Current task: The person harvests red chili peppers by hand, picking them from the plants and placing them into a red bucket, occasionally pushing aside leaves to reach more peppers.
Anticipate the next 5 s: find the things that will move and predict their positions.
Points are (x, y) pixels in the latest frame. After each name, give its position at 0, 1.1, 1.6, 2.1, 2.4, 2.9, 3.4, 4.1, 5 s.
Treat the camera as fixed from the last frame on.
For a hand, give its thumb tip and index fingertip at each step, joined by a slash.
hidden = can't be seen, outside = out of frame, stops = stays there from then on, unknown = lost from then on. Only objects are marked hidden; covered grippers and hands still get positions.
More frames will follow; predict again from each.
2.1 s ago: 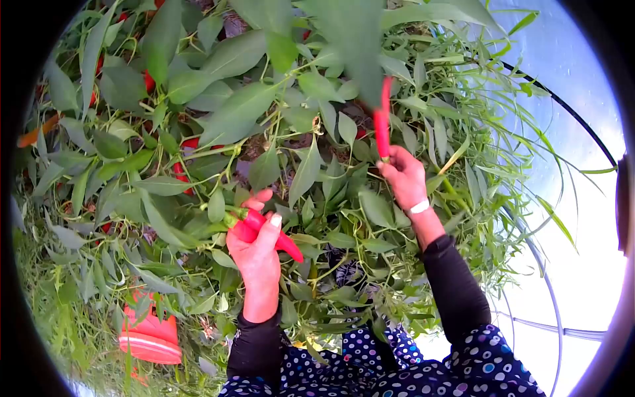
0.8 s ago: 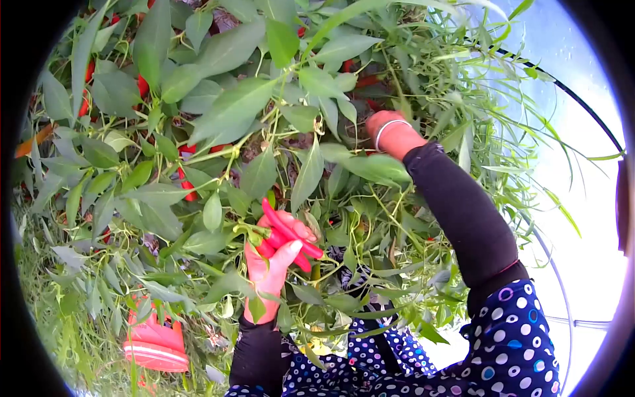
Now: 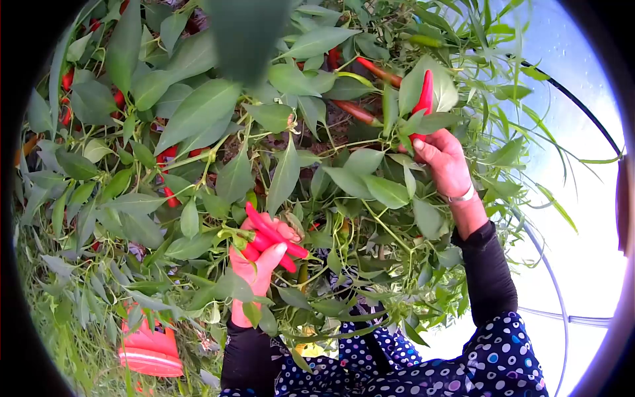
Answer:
bunch of red chili peppers: (270, 239) (264, 262) (269, 261) (271, 259) (271, 257) (271, 264) (238, 258) (249, 277) (265, 274)
leafy sprig with chili peppers: hidden hidden hidden (373, 80) (277, 144) (277, 192) (297, 242) (243, 253) (397, 194)
left hand: (284, 245)/(271, 219) (270, 261)/(257, 237) (272, 263)/(259, 237) (274, 263)/(260, 234) (274, 261)/(259, 226) (263, 266)/(261, 231) (244, 274)/(255, 238) (224, 266)/(250, 242) (269, 280)/(274, 231)
right hand: (417, 144)/(411, 134) (344, 37)/(342, 31) (360, 21)/(353, 22) (392, 124)/(388, 104) (316, 193)/(307, 181) (304, 239)/(293, 227) (300, 242)/(291, 231) (289, 267)/(264, 262) (397, 196)/(387, 192)

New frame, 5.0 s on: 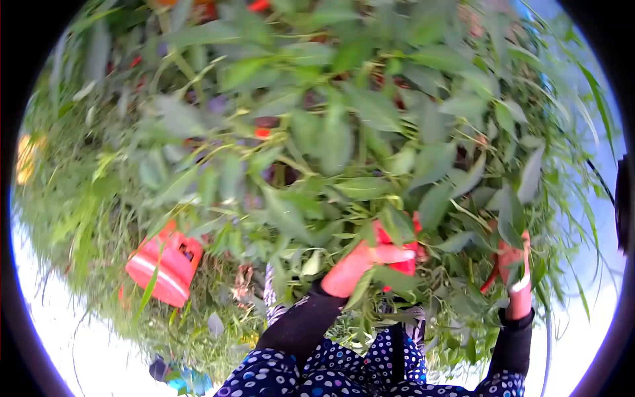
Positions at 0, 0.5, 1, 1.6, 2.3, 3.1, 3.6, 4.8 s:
bunch of red chili peppers: (397, 248) (268, 356) (129, 332) hidden hidden hidden hidden hidden
leafy sprig with chili peppers: (501, 233) (468, 331) (443, 394) outside hidden hidden (154, 393) hidden
left hand: (407, 254)/(417, 218) (256, 357)/(259, 317) (133, 347)/(137, 339) outside unknown
right hand: (503, 234)/(494, 229) (473, 329)/(470, 328) (472, 379)/(467, 372) outside outside unknown

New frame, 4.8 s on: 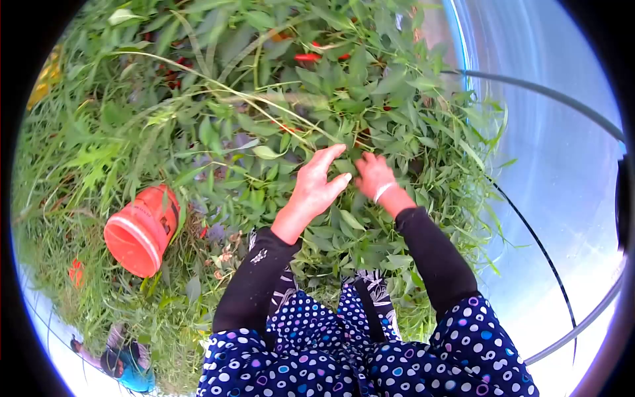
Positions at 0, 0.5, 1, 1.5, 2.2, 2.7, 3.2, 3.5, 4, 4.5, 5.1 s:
bunch of red chili peppers: hidden hidden (355, 168) (355, 168) (386, 166) (425, 178) (382, 176) (407, 173) (372, 171) (370, 177) (364, 168)
leafy chili plant branch: hidden (340, 161) (335, 160) (331, 167) stops
left hand: (345, 178)/(339, 151) (338, 197)/(337, 186) (338, 182)/(334, 175) (337, 187)/(339, 185) (337, 188)/(336, 179) (332, 193)/(332, 183) (332, 191)/(332, 184) (332, 194)/(333, 182) (336, 186)/(336, 180) stops
right hand: (358, 178)/(358, 163) (359, 206)/(359, 190) (372, 190)/(367, 180) (372, 210)/(365, 196) (387, 174)/(385, 172) (420, 187)/(417, 187) (377, 187)/(372, 187) (413, 192)/(408, 174) (371, 185)/(367, 182) (366, 191)/(364, 183) (358, 185)/(373, 163)

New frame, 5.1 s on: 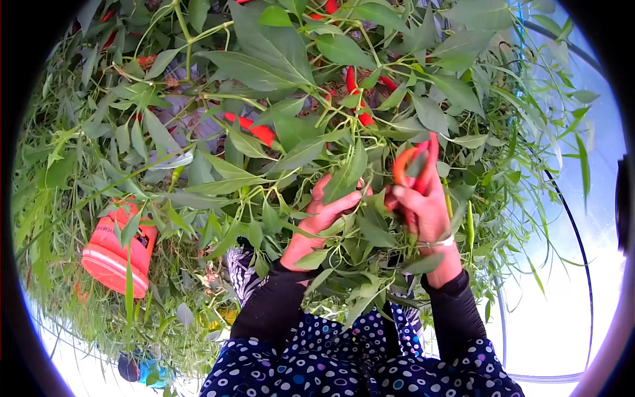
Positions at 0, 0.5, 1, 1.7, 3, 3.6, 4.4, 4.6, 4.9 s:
bunch of red chili peppers: (417, 171) (443, 199) (462, 215) (511, 213) (494, 189) (548, 319) (417, 350) (181, 385) (82, 358)
leafy chili plant branch: (349, 154) (348, 149) (347, 162) (343, 153) (334, 154) (341, 148) (354, 210) (354, 219) (355, 232)
left hand: (357, 196)/(356, 181) (360, 197)/(361, 185) (361, 201)/(361, 188) (358, 192)/(355, 186) (350, 195)/(341, 187) (343, 201)/(341, 173) (364, 272)/(329, 235) (337, 283)/(306, 251) (353, 274)/(351, 257)
right hand: (399, 192)/(418, 144) (417, 222)/(433, 173) (441, 236)/(456, 182) (495, 228)/(497, 190) (488, 197)/(487, 173) (510, 326)/(523, 302) (394, 357)/(384, 337) outside/(184, 379) (179, 390)/(160, 375)

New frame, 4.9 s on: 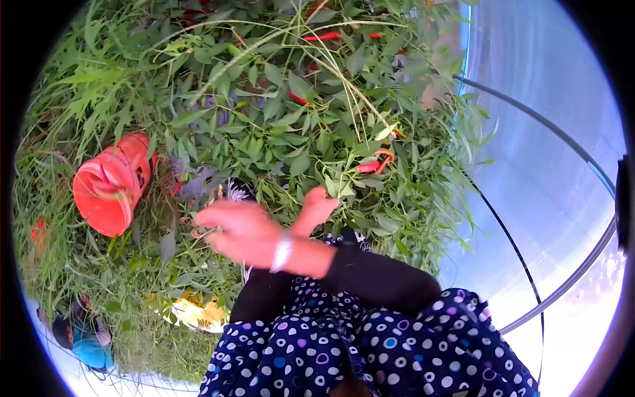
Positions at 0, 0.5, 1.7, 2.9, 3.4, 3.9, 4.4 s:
bunch of red chili peppers: hidden (392, 159) (408, 154) (352, 109) (295, 98) (329, 141) (397, 155)
leafy chili plant branch: (342, 174) (348, 172) (379, 171) hidden (313, 128) (325, 121) (338, 114)
left hand: (337, 201)/(336, 192) (343, 195)/(344, 189) (376, 203)/(375, 200) (320, 146)/(320, 141) (306, 124)/(308, 119) (327, 129)/(326, 117) (328, 129)/(334, 124)
right hand: (220, 231)/(209, 213) (361, 175)/(362, 163) (394, 174)/(393, 172) (307, 115)/(305, 112) (311, 111)/(312, 104) (337, 140)/(339, 129) (402, 168)/(407, 165)

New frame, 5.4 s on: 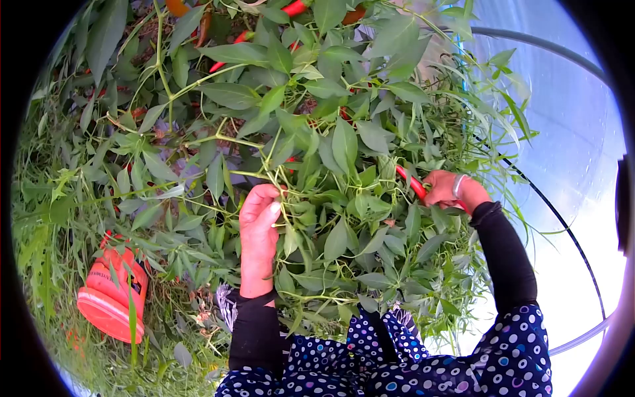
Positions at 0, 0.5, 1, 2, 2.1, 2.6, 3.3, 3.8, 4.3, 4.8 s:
bunch of red chili peppers: (417, 187) (459, 159) (443, 177) (420, 171) (445, 167) (486, 165) (350, 237) (313, 254) (310, 268) (318, 262)
red chili pepper: hidden hidden hidden hidden hidden hidden (260, 216) (249, 215) (267, 228) (271, 230)
left hand: (277, 205)/(276, 194) (275, 201)/(272, 194) (263, 195)/(267, 197) (261, 197)/(265, 200) (261, 197)/(265, 199) (239, 200)/(249, 192) (261, 210)/(270, 204) (238, 205)/(241, 197) (261, 209)/(256, 194) (272, 208)/(271, 193)
right hand: (429, 206)/(430, 198) (465, 180)/(464, 168) (459, 192)/(461, 184) (422, 186)/(416, 179) (448, 185)/(441, 176) (475, 181)/(467, 172) (315, 203)/(311, 195) (295, 216)/(289, 214) (310, 221)/(309, 213) (308, 218)/(307, 213)

